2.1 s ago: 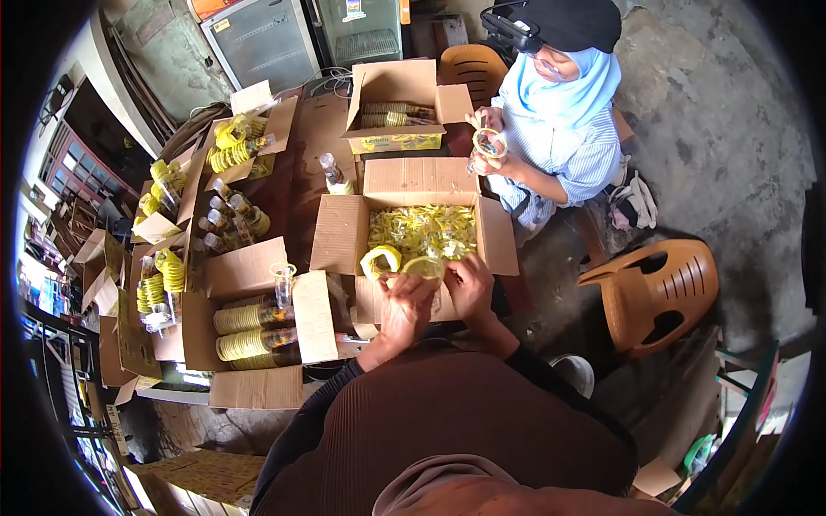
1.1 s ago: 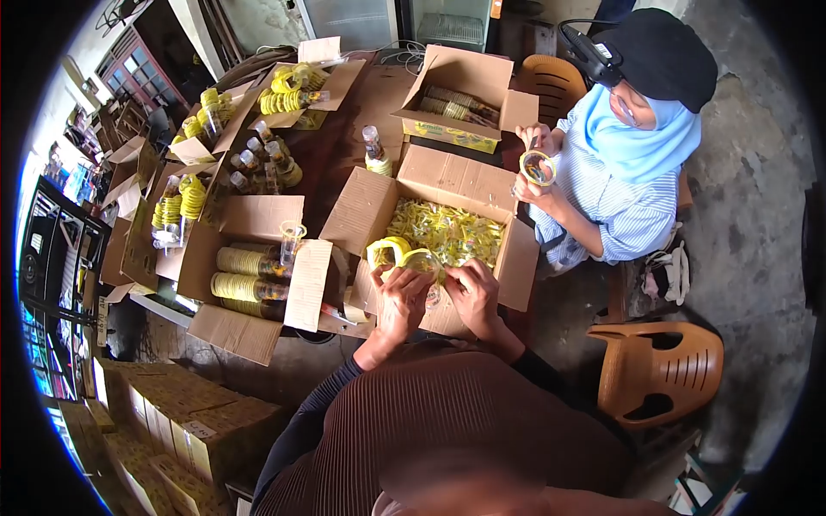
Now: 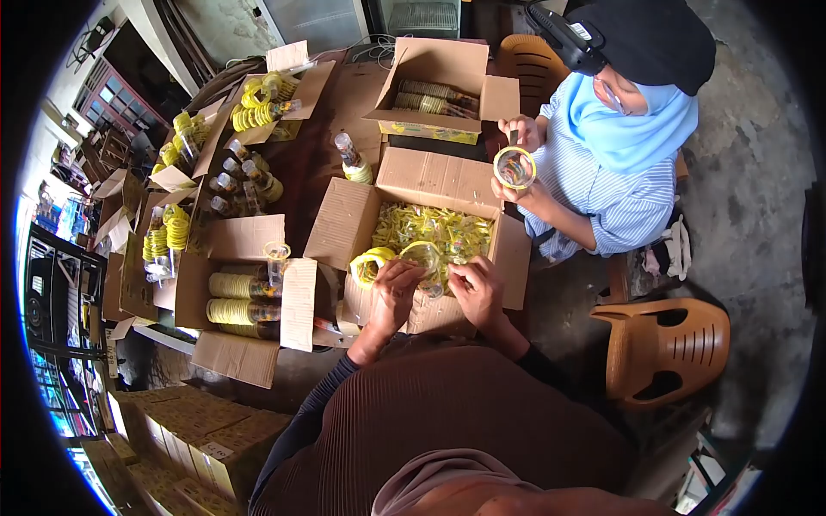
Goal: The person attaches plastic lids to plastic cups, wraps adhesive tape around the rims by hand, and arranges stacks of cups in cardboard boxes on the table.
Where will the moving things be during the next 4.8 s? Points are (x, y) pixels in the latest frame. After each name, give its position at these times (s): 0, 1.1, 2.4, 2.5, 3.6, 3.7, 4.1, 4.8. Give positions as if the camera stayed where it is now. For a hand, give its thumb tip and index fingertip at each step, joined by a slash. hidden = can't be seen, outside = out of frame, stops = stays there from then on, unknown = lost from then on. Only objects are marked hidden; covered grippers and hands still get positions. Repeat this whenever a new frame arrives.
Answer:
left hand: (420, 274)/(424, 266) (418, 278)/(415, 273) (427, 279)/(425, 271) (431, 282)/(429, 274) (436, 286)/(405, 235) (432, 281)/(401, 231) (435, 275)/(402, 243) (433, 280)/(402, 250)
right hand: (454, 271)/(456, 264) (439, 288)/(441, 284) (450, 278)/(453, 274) (448, 278)/(452, 272) (456, 266)/(460, 260) (457, 267)/(461, 260) stops

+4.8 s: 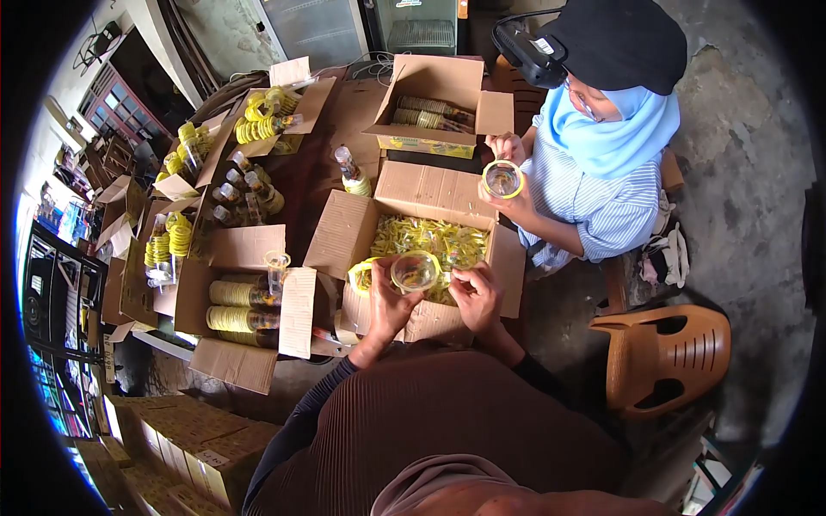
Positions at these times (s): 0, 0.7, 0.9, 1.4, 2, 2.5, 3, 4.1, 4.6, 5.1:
clear plastic cup with yellow rim: (416, 272) (418, 286) (413, 288) (420, 308) (412, 293) (427, 292) (427, 319) (269, 242) (270, 249) (250, 251)
short stack of clear plastic cups: (276, 273) (276, 273) (276, 273) (276, 273) (276, 273) (276, 273) (276, 273) (276, 273) (276, 273) (269, 256)
small metal blade: (448, 270) (485, 281) (526, 298) (509, 325) (490, 324) hidden hidden hidden hidden hidden
left hand: (428, 284)/(398, 255) (429, 302)/(404, 263) (428, 303)/(402, 264) (417, 295)/(410, 274) (420, 297)/(404, 266) (433, 304)/(418, 263) (436, 337)/(432, 294) (285, 238)/(254, 220) (280, 250)/(260, 233) (256, 251)/(236, 241)
right hand: (452, 278)/(456, 271) (493, 290)/(496, 286) (522, 306)/(529, 301) (498, 323)/(509, 319) (490, 326)/(500, 317) (452, 297)/(452, 293) (452, 312)/(452, 310) (456, 306)/(457, 295) stops

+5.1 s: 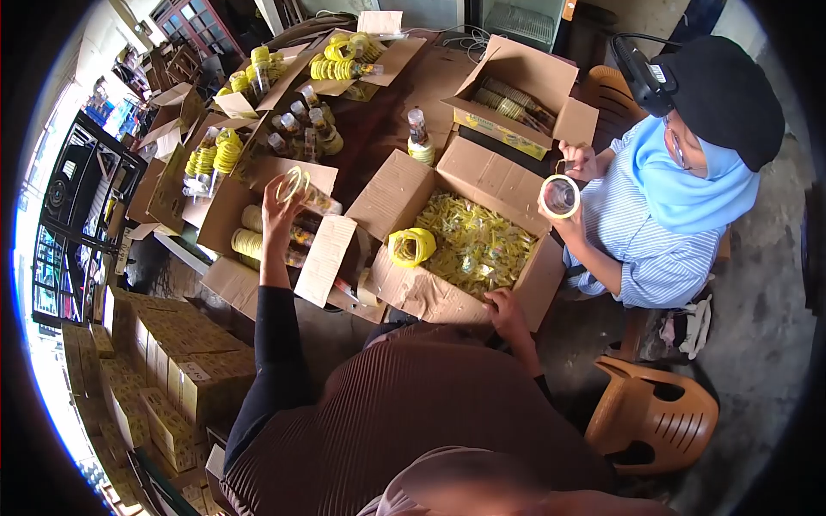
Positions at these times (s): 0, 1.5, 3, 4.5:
short stack of clear plastic cups: (314, 197) (434, 306) (308, 216) (296, 225)
left hand: (302, 188)/(284, 173) (429, 297)/(430, 269) (316, 225)/(313, 189) (394, 228)/(398, 218)
right hand: (486, 303)/(488, 292) (455, 303)/(457, 291) (456, 310)/(475, 285) (461, 306)/(476, 287)

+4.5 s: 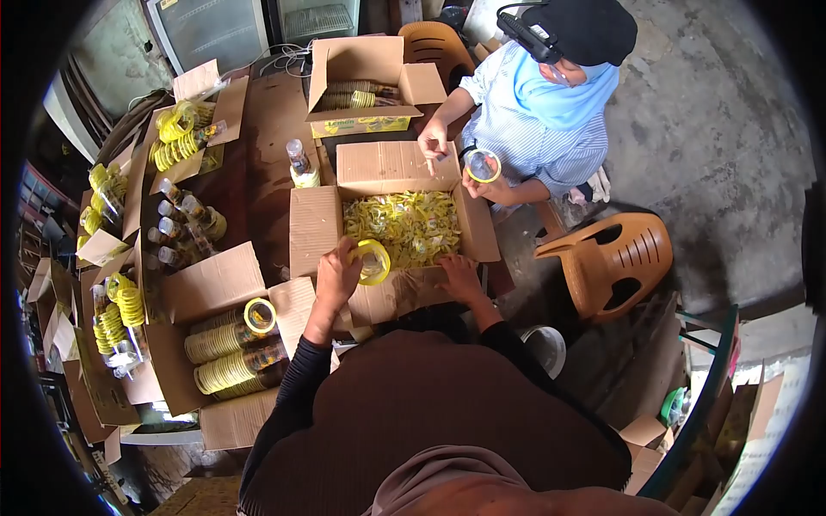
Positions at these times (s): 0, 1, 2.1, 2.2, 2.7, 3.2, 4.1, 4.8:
clear plastic cup with yellow rim: (370, 262) (422, 274) (417, 289) (415, 290) (419, 277) (408, 262) (414, 284) (396, 277)
left hand: (357, 254)/(354, 243) (420, 269)/(408, 255) (419, 307)/(416, 281) (416, 310)/(418, 282) (415, 288)/(405, 265) (410, 282)/(383, 240) (418, 302)/(397, 256) (402, 293)/(381, 250)
right hand: (437, 282)/(438, 257) (424, 266)/(433, 246) (416, 274)/(423, 263) (412, 275)/(420, 264) (428, 242)/(431, 240) (442, 233)/(447, 235) (412, 277)/(424, 267) (429, 273)/(438, 268)

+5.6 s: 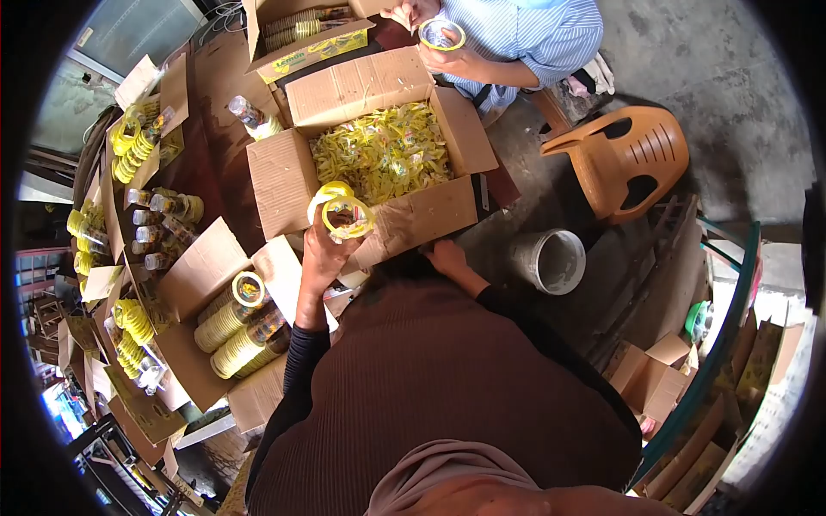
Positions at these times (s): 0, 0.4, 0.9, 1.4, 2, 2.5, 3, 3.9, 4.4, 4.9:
clear plastic cup with yellow rim: (346, 219) (331, 226) (336, 233) (359, 220) (415, 219) (456, 220) (478, 216) (424, 203) (374, 198) (389, 195)
left hand: (364, 231)/(325, 193) (350, 235)/(323, 210) (351, 243)/(322, 214) (373, 234)/(332, 196) (426, 233)/(399, 196) (464, 233)/(443, 197) (486, 239)/(474, 203) (435, 217)/(401, 187) (386, 212)/(346, 177) (404, 210)/(370, 167)
right hand: (424, 253)/(434, 246) (425, 258)/(429, 254) (426, 200)/(431, 178) (427, 219)/(426, 209) (457, 232)/(455, 219) (464, 203)/(472, 194) (476, 198)/(481, 192) (457, 118)/(458, 124) (416, 135)/(422, 134) (416, 149)/(422, 135)

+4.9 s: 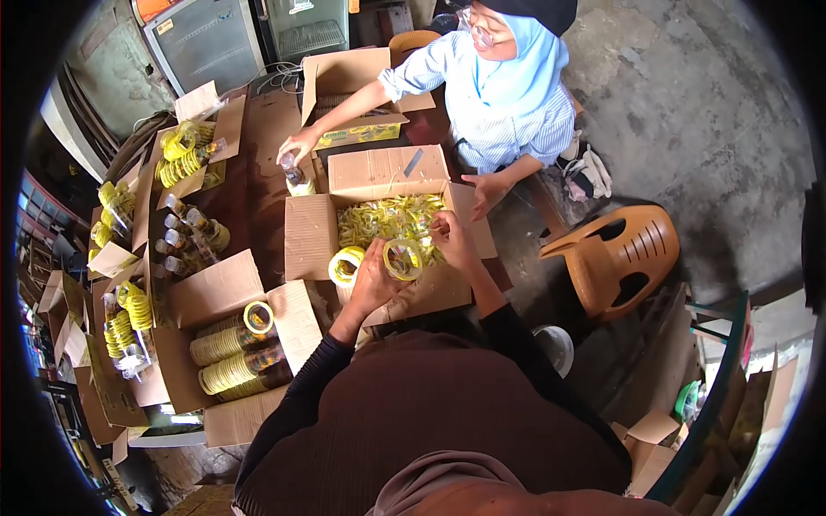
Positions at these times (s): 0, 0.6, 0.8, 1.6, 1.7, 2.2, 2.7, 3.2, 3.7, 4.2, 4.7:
clear plastic cup with yellow rim: (401, 261) (410, 286) (415, 291) (419, 267) (414, 262) (418, 247) (423, 259) (426, 268) (428, 268) (428, 272) (449, 267)
left hand: (411, 276)/(390, 235) (424, 304)/(414, 273) (423, 305)/(417, 278) (433, 271)/(409, 253) (430, 272)/(392, 245) (429, 254)/(403, 237) (440, 267)/(416, 245) (440, 281)/(409, 253) (436, 282)/(407, 253) (432, 287)/(427, 259) (457, 279)/(445, 253)
right hand: (428, 229)/(434, 218) (410, 275)/(417, 266) (416, 279)/(420, 272) (449, 210)/(453, 215) (442, 218)/(449, 219) (425, 233)/(429, 224) (421, 247)/(419, 240) (426, 249)/(425, 252) (429, 251)/(434, 250) (432, 259)/(436, 253) (452, 251)/(459, 250)

